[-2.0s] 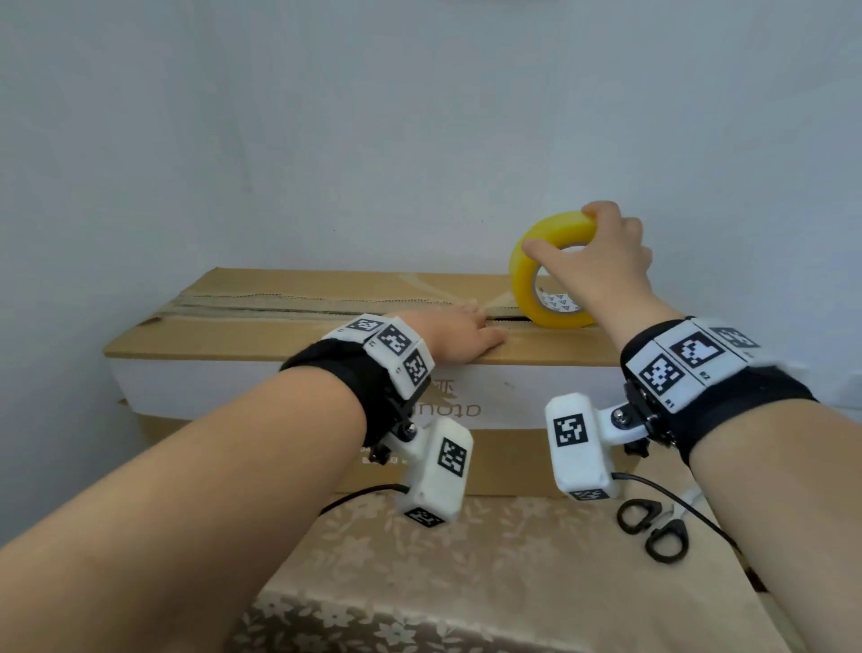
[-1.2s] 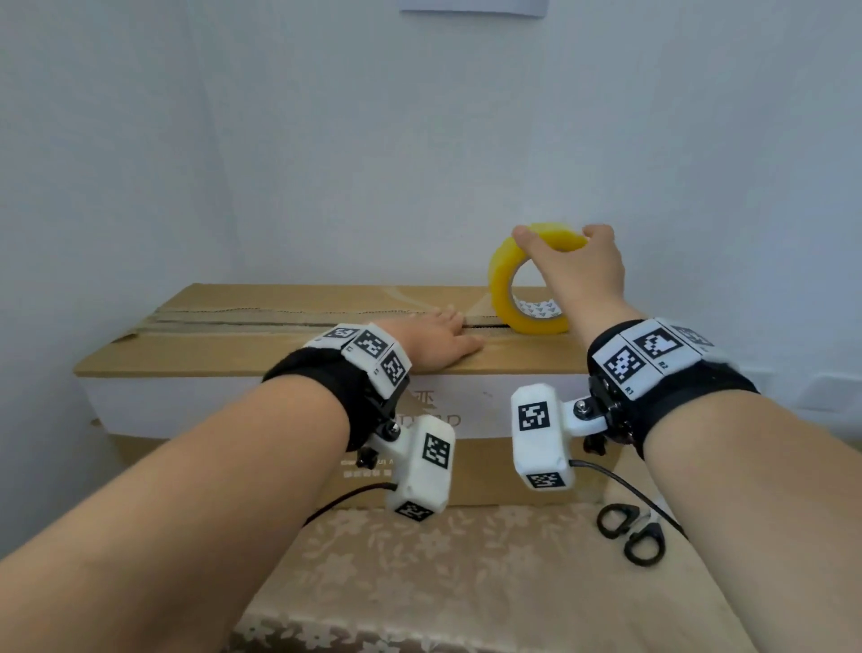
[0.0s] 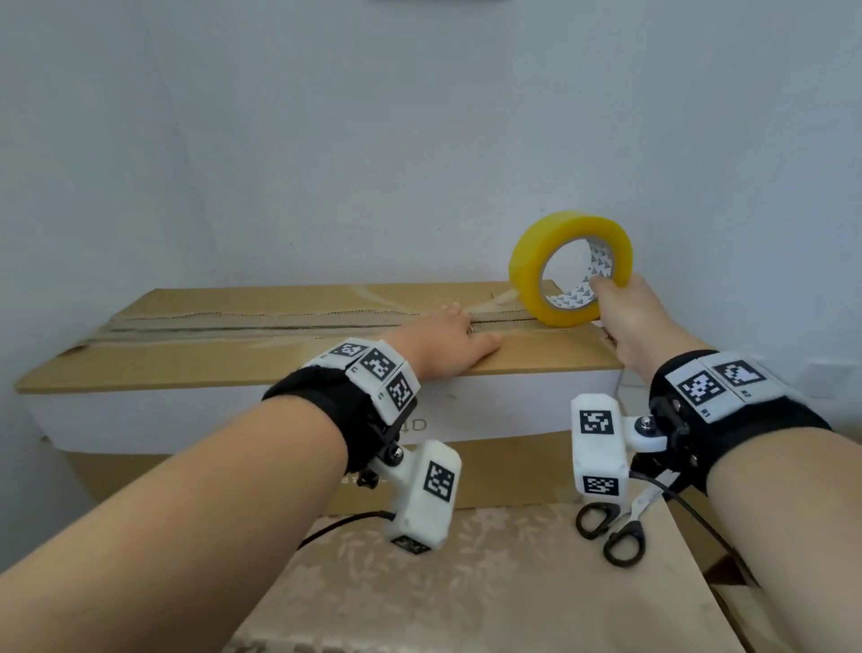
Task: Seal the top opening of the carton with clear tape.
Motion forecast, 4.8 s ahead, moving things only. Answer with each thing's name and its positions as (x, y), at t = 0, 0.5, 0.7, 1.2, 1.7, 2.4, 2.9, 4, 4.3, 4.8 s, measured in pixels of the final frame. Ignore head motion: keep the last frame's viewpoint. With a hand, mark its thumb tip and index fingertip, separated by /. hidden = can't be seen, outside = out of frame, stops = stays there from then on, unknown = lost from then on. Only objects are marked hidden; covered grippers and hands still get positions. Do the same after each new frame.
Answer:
long brown cardboard carton: (330, 388) (330, 388) (330, 388) (330, 388) (330, 388) (330, 388) (330, 388) (330, 388) (330, 388) (270, 396)
yellowish clear tape roll: (571, 268) (498, 289) (489, 293) (519, 284) (505, 298) (495, 263) (592, 312) (587, 393) (553, 414) (553, 414)
left hand: (498, 337)/(467, 313) (450, 349)/(408, 323) (449, 351)/(407, 330) (430, 348)/(402, 305) (456, 350)/(432, 327) (453, 350)/(425, 316) (469, 351)/(449, 326) (514, 357)/(495, 331) (480, 345)/(484, 333) (300, 330)/(293, 326)
right hand: (591, 274)/(580, 281) (530, 290)/(534, 292) (534, 276)/(544, 244) (579, 255)/(558, 209) (496, 235)/(544, 213) (474, 224)/(555, 197) (547, 286)/(622, 243) (558, 343)/(618, 338) (522, 310)/(507, 295) (472, 338)/(482, 364)

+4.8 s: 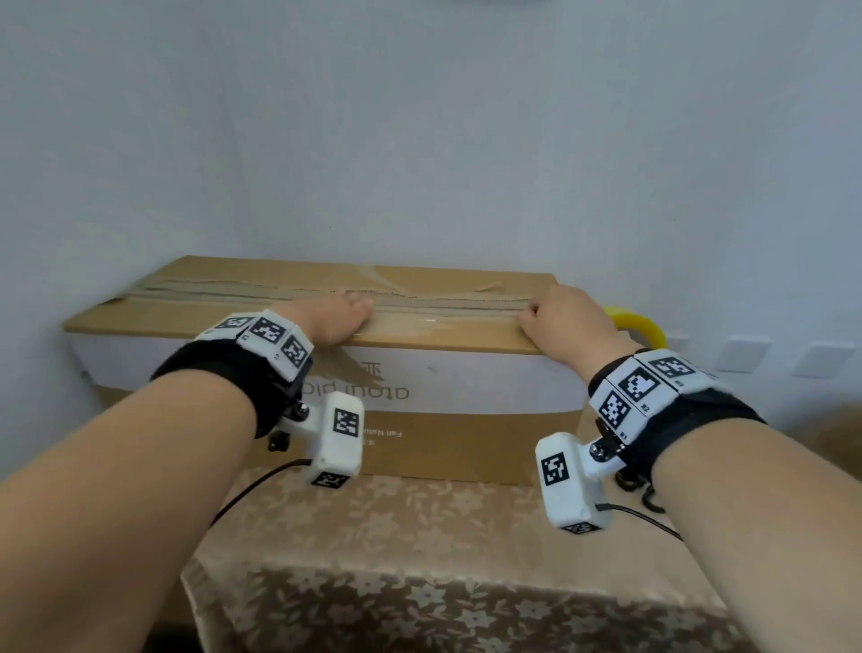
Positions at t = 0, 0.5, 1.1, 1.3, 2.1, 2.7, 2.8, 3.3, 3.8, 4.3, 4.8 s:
long brown cardboard carton: (337, 364) (329, 364) (346, 379) (371, 380) (384, 369) (391, 348) stops
yellowish clear tape roll: (630, 337) (630, 337) (630, 337) (630, 337) (630, 337) (577, 542) (592, 545) (575, 570) (574, 586) (564, 581) (553, 585)
left hand: (373, 301)/(358, 299) (515, 368)/(498, 305) (486, 415)/(497, 329) (460, 414)/(462, 330) (422, 364)/(358, 341) (527, 396)/(485, 372) (532, 400)/(483, 369) (525, 408)/(468, 398) (532, 432)/(489, 382) (529, 424)/(481, 374) (516, 399)/(497, 385)
right hand: (530, 309)/(541, 332) (526, 299)/(536, 271) (537, 325)/(535, 299) (545, 334)/(541, 315) (496, 363)/(504, 332) (543, 434)/(549, 433) (548, 424)/(553, 441) (560, 465)/(551, 476) (547, 460)/(551, 488) (549, 469)/(546, 476) (553, 400)/(576, 345)

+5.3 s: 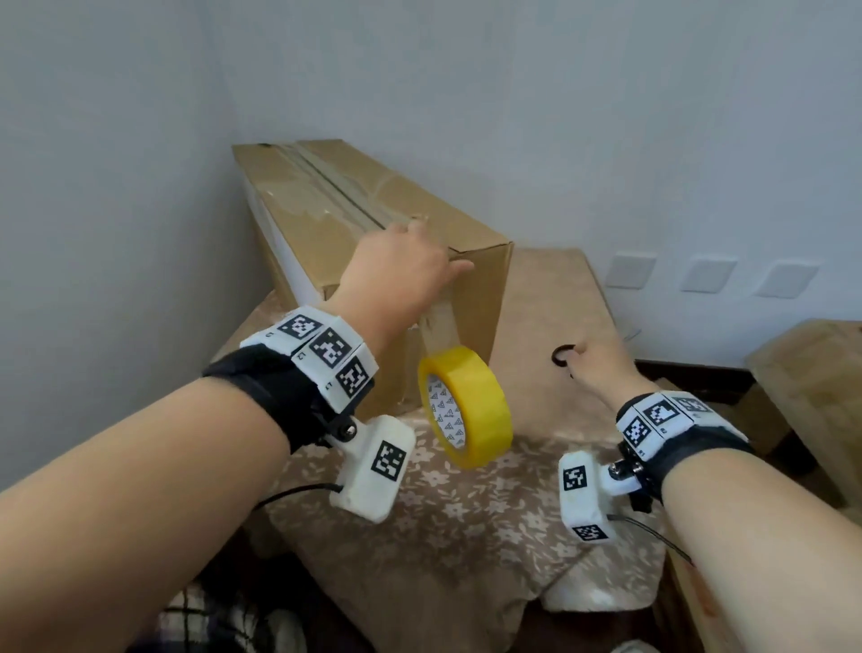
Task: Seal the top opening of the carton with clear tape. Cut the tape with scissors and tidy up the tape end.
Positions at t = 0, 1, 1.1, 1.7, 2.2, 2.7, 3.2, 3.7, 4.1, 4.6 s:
yellowish clear tape roll: (465, 407) (465, 407) (465, 407) (465, 407) (464, 400) (464, 407) (455, 417) (461, 458) (554, 378) (556, 340)
black-handled scissors: (576, 354) (592, 323) (578, 286) (604, 322) (597, 375) (609, 367) (555, 357) (586, 358) (643, 385) (619, 380)
left hand: (468, 254)/(424, 250) (442, 296)/(435, 235) (443, 299)/(422, 241) (408, 272)/(394, 296) (433, 338)/(433, 346) (431, 350)/(444, 353) (432, 348)/(439, 361) (455, 385)/(455, 392) (581, 361)/(575, 343) (574, 356)/(581, 338)
right hand: (571, 356)/(569, 374) (550, 337)/(555, 340) (536, 325)/(535, 298) (541, 357)/(552, 319) (534, 374)/(546, 366) (545, 373)/(536, 366) (521, 374)/(512, 362) (561, 391)/(556, 361) (616, 386)/(631, 370) (608, 375)/(625, 380)

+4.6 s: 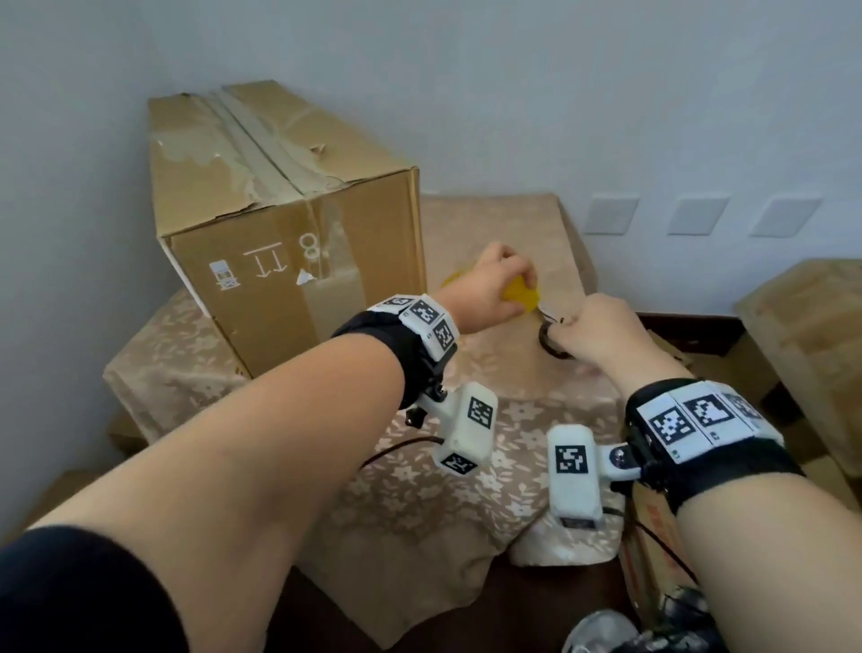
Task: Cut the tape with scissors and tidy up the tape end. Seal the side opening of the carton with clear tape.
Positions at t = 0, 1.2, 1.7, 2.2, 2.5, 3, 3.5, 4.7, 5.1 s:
long brown cardboard carton: (280, 205) (280, 205) (280, 205) (280, 205) (280, 205) (277, 213) (244, 221) (218, 226) (218, 226)
yellowish clear tape roll: (498, 289) (496, 289) (503, 296) (492, 303) (485, 298) (485, 298) (485, 298) (367, 278) (346, 267)
left hand: (519, 307)/(528, 286) (520, 300)/(508, 267) (526, 309)/(517, 276) (522, 325)/(519, 290) (479, 278)/(490, 271) (337, 278)/(284, 229) (291, 277)/(245, 215) (277, 238)/(306, 314) (301, 274)/(303, 298)
right hand: (558, 326)/(571, 330) (531, 291)/(544, 277) (542, 294)/(532, 283) (532, 316)/(537, 324) (516, 267)/(530, 225) (345, 250)/(343, 184) (314, 277)/(313, 199) (397, 207)/(432, 187) (382, 203)/(425, 187)

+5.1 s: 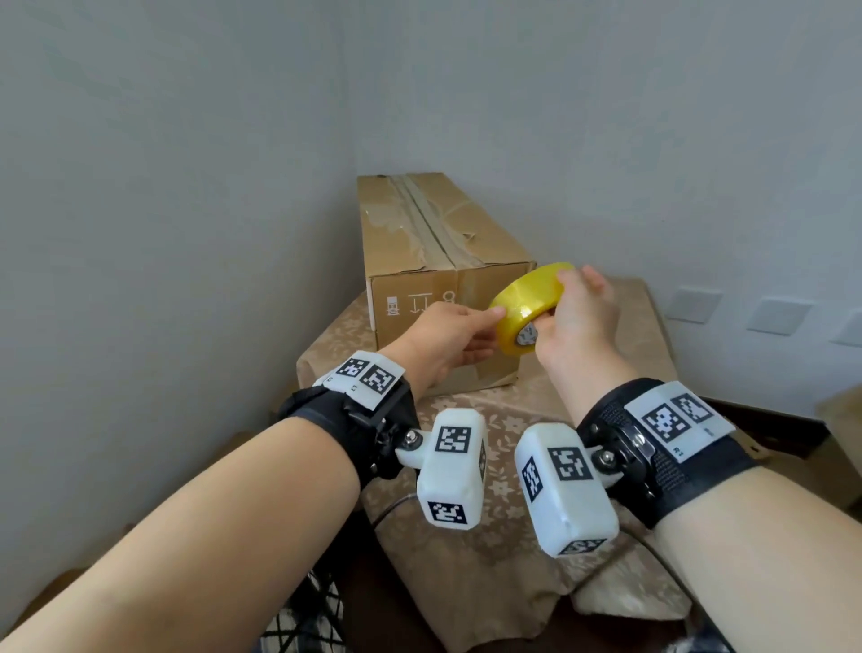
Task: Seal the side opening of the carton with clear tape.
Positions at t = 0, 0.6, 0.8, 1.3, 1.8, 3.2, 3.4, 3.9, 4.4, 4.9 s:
yellowish clear tape roll: (531, 308) (529, 305) (535, 301) (540, 319) (534, 322) (520, 318) (503, 330) (473, 340) (465, 311) (465, 248)
left hand: (504, 308)/(501, 324) (492, 287)/(492, 293) (498, 289)/(493, 287) (510, 341)/(509, 301) (515, 300)/(509, 271) (475, 287)/(464, 295) (454, 276)/(445, 285) (370, 225)/(365, 236) (352, 220)/(335, 235) (356, 229)/(320, 232)
right hand: (557, 273)/(580, 266) (553, 260)/(572, 256) (559, 260)/(576, 257) (553, 249)/(552, 278) (510, 330)/(542, 318) (467, 292)/(502, 297) (480, 268)/(484, 275) (434, 260)/(463, 299) (434, 247)/(461, 268) (401, 211)/(455, 221)

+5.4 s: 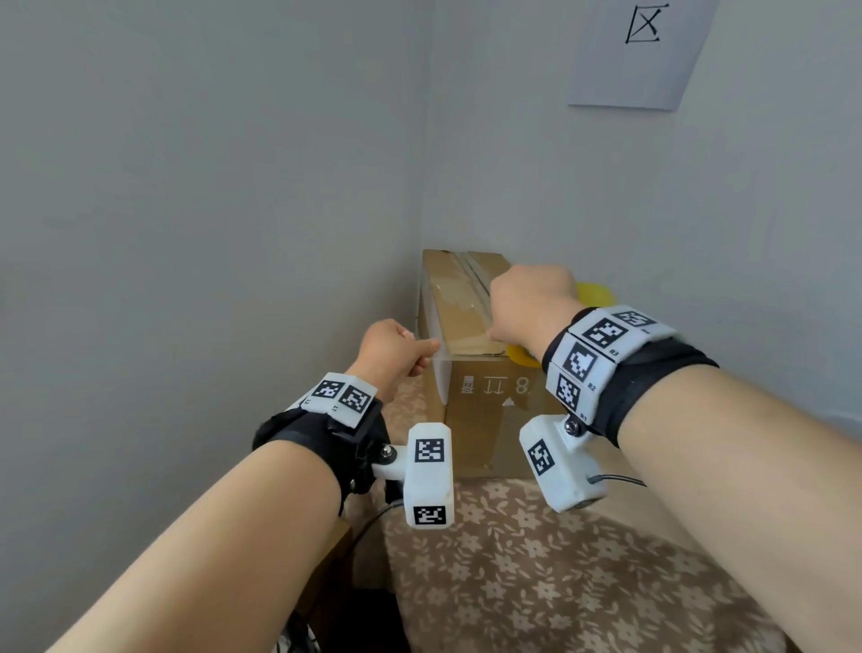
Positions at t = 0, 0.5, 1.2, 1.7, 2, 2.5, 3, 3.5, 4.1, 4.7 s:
yellowish clear tape roll: (555, 323) (550, 316) (555, 320) (547, 313) (543, 313) stops
left hand: (435, 340)/(415, 336) (452, 339)/(419, 352) (446, 333)/(417, 333) (442, 336)/(413, 338) (441, 344)/(416, 352) (440, 367)/(439, 392) (408, 353)/(407, 349) (440, 367)/(438, 387) (434, 364)/(449, 374) (478, 387)/(438, 350)
right hand: (503, 309)/(516, 316) (476, 297)/(505, 298) (491, 297)/(537, 283) (495, 314)/(550, 264) (485, 317)/(534, 264) (477, 323)/(523, 269) (488, 319)/(533, 269) (487, 323)/(528, 271) (483, 324)/(527, 270) (496, 301)/(531, 263)

